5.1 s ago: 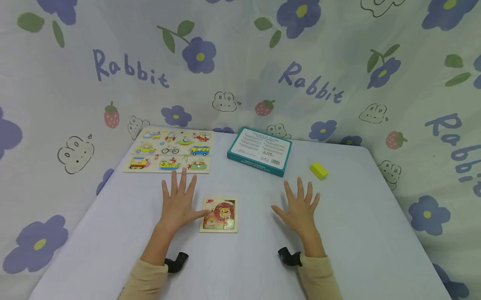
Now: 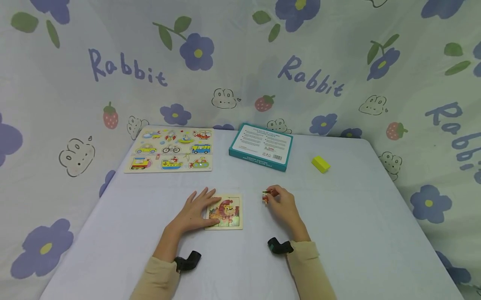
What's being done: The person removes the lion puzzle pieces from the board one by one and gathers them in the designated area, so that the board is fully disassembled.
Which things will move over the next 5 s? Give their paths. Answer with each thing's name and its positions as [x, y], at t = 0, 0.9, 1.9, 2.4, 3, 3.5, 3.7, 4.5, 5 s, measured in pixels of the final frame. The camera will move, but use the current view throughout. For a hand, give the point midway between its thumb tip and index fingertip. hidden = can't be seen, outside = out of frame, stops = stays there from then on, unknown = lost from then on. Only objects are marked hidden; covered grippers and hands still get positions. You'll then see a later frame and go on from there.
dark green and red corner puzzle piece: [267, 197] [274, 196] stops
right hand: [263, 195] [272, 194] [270, 196] [266, 196] [248, 202] [230, 207] [231, 204] [226, 206] [226, 206]

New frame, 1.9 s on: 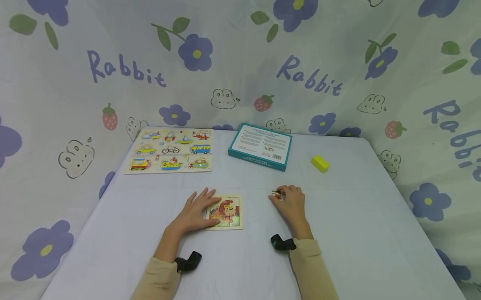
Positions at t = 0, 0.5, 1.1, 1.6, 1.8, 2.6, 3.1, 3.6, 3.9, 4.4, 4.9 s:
right hand: [270, 195] [265, 195] [248, 201] [230, 207] [231, 204] [226, 206] [226, 206] [226, 207] [227, 207] [228, 207] [235, 203]

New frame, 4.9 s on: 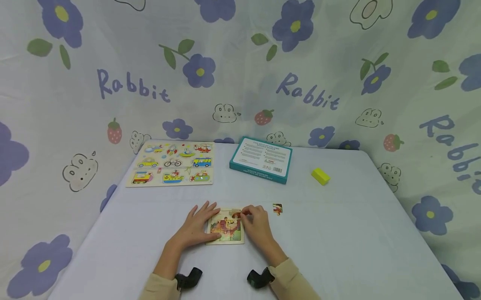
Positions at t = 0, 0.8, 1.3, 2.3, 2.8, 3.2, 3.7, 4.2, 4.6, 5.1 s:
cream puzzle piece with red mane: [236, 213] [250, 209] [259, 207] [264, 207] stops
right hand: [236, 216] [250, 208] [261, 205] [267, 205] [262, 207] [265, 206] [259, 209] [248, 210] [229, 219] [219, 224]

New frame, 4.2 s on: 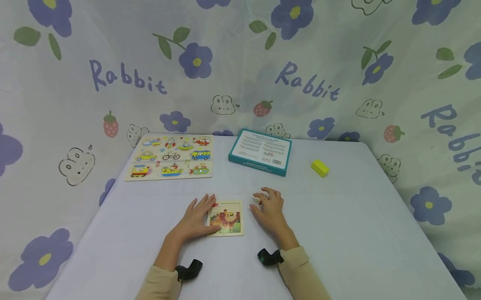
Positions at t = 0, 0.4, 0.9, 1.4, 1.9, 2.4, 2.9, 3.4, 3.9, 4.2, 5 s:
cream corner puzzle piece with red logo: [215, 206] [215, 206] [215, 206] [215, 206] [216, 206] [216, 206] [216, 206] [218, 205] [224, 203] [231, 201] [248, 198]
right hand: [247, 203] [228, 212] [218, 217] [216, 215] [213, 215] [213, 214] [213, 214] [215, 211] [222, 210] [229, 208] [247, 203]

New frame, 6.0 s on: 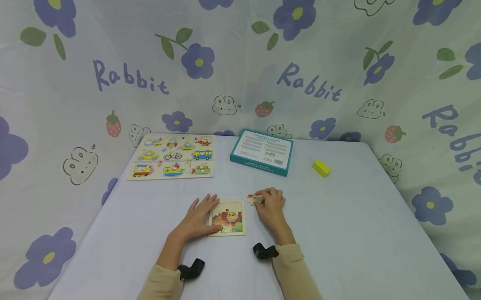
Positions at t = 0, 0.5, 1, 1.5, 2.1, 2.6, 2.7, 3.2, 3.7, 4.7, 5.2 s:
lion face edge puzzle piece: [236, 216] [236, 216] [236, 216] [236, 216] [235, 215] [234, 215] [234, 215] [235, 215] [245, 212] [274, 210] [280, 213]
right hand: [250, 201] [239, 206] [231, 218] [231, 219] [232, 220] [232, 221] [232, 222] [233, 221] [242, 214] [271, 211] [278, 215]

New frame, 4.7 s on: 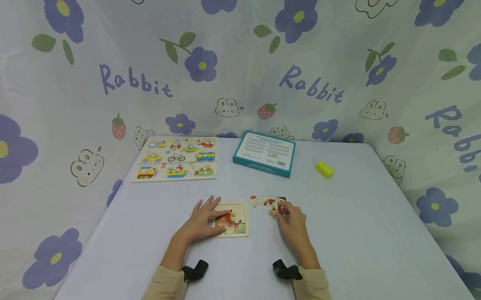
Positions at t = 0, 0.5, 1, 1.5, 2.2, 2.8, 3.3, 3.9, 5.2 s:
right hand: [274, 213] [281, 216] [282, 216] [283, 216] [280, 218] [256, 219] [234, 225] [225, 218] [223, 218]

